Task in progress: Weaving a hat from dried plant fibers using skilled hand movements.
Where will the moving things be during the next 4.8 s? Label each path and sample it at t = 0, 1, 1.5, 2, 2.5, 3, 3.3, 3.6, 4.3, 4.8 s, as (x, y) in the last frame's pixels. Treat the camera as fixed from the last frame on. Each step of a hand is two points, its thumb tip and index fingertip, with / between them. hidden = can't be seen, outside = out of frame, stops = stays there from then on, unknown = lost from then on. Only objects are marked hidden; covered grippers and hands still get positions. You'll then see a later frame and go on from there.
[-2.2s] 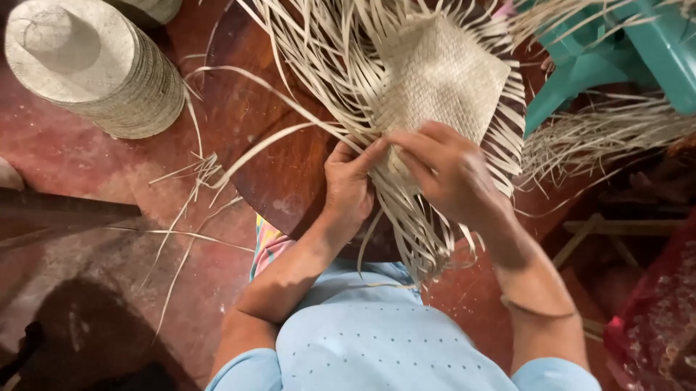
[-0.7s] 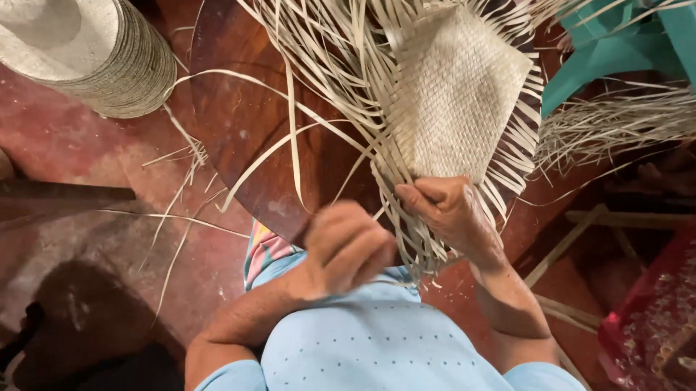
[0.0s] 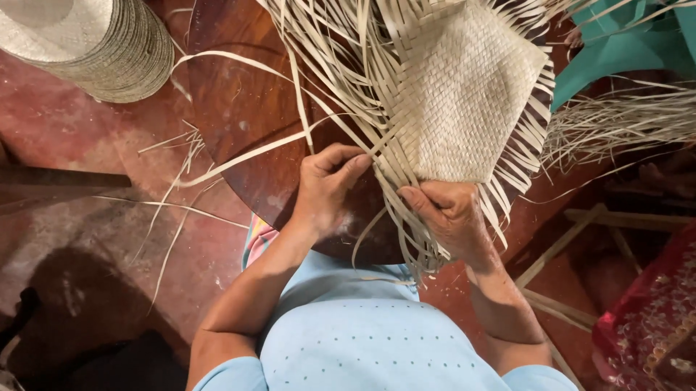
left hand: (369, 158)/(370, 159) (381, 163)/(389, 157) (372, 160)/(379, 153) (386, 163)/(386, 153) (388, 147)/(391, 146) (385, 152)/(388, 146) (385, 151)/(391, 144) (390, 150)/(394, 152) (392, 149)/(396, 152) (383, 152)/(388, 156)
right hand: (400, 191)/(431, 222) (361, 154)/(371, 158) (368, 138)/(375, 143) (353, 135)/(372, 146) (390, 169)/(397, 171) (413, 161)/(425, 159) (430, 184)/(448, 193) (421, 185)/(438, 193) (402, 169)/(403, 191) (369, 144)/(361, 137)

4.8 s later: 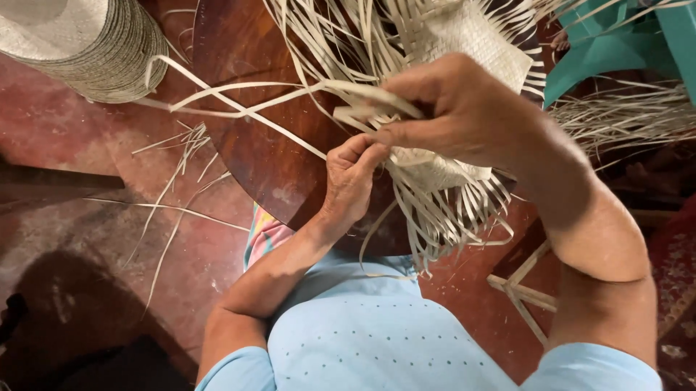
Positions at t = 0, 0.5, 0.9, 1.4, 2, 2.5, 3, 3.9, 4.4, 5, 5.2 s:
left hand: (386, 147)/(390, 151) (385, 136)/(390, 150) (388, 137)/(387, 147) (398, 144)/(401, 139) (398, 146)/(398, 141) (394, 142)/(400, 135) (397, 123)/(396, 133) (394, 133)/(395, 134) (397, 135)/(409, 139) (391, 133)/(395, 147) (394, 134)/(393, 149)
right hand: (376, 137)/(368, 131) (394, 150)/(416, 157) (432, 195)/(455, 206) (421, 171)/(434, 181) (388, 120)/(369, 125) (376, 120)/(379, 130) (396, 146)/(400, 155) (430, 154)/(427, 164) (398, 111)/(396, 127) (387, 113)/(390, 125) (382, 114)/(391, 113)

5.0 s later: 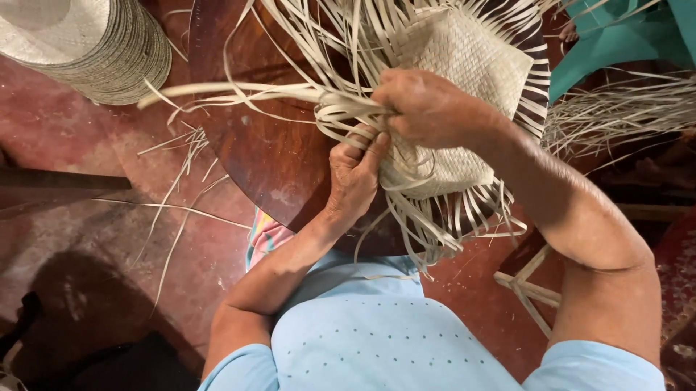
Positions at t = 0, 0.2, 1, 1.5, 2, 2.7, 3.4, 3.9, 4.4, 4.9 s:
left hand: (386, 137)/(390, 151) (389, 138)/(389, 153) (396, 134)/(393, 133) (359, 102)/(371, 103) (276, 63)/(228, 61) (385, 112)/(375, 114) (381, 110)/(371, 112) (410, 216)/(399, 212) (379, 151)/(363, 151) (372, 160)/(371, 164)
right hand: (383, 116)/(386, 128) (377, 117)/(386, 117) (397, 221)/(372, 196) (451, 170)/(448, 195) (426, 169)/(440, 197) (404, 138)/(406, 141) (347, 186)/(347, 188) (395, 155)/(427, 179) (413, 171)/(428, 190) (411, 170)/(431, 196)

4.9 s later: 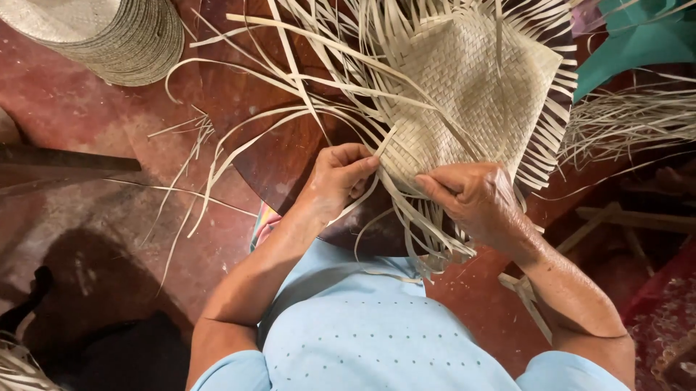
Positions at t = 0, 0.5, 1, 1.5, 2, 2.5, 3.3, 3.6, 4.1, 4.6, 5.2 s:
left hand: (378, 161)/(377, 166) (385, 166)/(384, 166) (399, 160)/(400, 164) (386, 167)/(389, 162) (385, 159)/(386, 162) (375, 151)/(383, 161) (390, 147)/(392, 143) (395, 153)/(396, 149) (392, 148)/(394, 149) (383, 149)/(389, 144) (387, 145)/(386, 159)
right hand: (417, 175)/(436, 203) (384, 156)/(397, 157) (371, 148)/(383, 155) (374, 140)/(371, 155) (367, 125)/(354, 137) (385, 166)/(393, 179) (407, 160)/(422, 163) (402, 167)/(409, 181) (417, 176)/(406, 186) (379, 134)/(343, 134) (374, 118)/(378, 127)

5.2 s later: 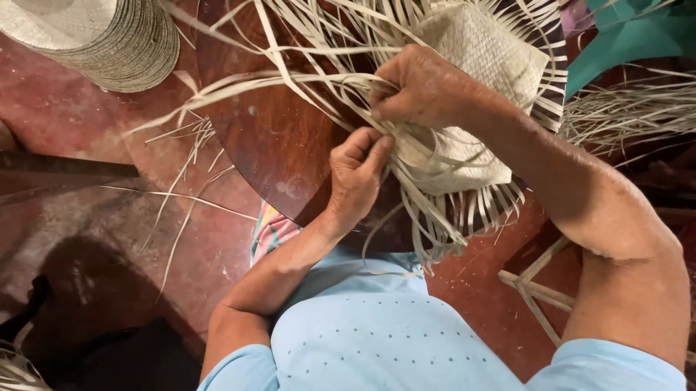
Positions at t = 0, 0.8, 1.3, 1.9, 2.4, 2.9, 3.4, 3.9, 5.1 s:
left hand: (392, 139)/(392, 153) (388, 139)/(395, 145) (399, 137)/(399, 138) (402, 136)/(403, 136) (402, 143)/(405, 141) (403, 141)/(406, 147) (403, 130)/(409, 134) (403, 127)/(408, 136) (393, 128)/(401, 116)
right hand: (379, 113)/(383, 121) (397, 124)/(405, 141) (419, 152)/(409, 142) (427, 154)/(425, 165) (392, 126)/(381, 78) (384, 108)/(409, 111) (413, 160)/(419, 162) (422, 139)/(423, 150) (398, 112)/(395, 121)

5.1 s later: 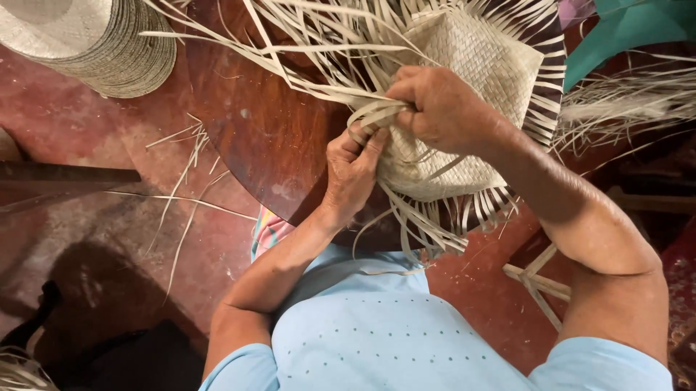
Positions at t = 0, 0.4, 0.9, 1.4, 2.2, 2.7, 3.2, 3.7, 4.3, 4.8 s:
left hand: (384, 132)/(391, 120) (381, 128)/(394, 133) (396, 126)/(395, 137) (368, 112)/(383, 103) (368, 123)/(374, 132) (392, 111)/(377, 115) (393, 114)/(380, 116) (356, 152)/(351, 165) (365, 141)/(359, 145) (373, 159)/(375, 159)
right hand: (389, 115)/(387, 124) (403, 117)/(412, 130) (382, 204)/(390, 246) (429, 179)/(448, 195) (424, 180)/(433, 197) (392, 122)/(389, 117) (338, 158)/(351, 180) (397, 171)/(431, 182) (402, 174)/(425, 197) (408, 174)/(431, 201)

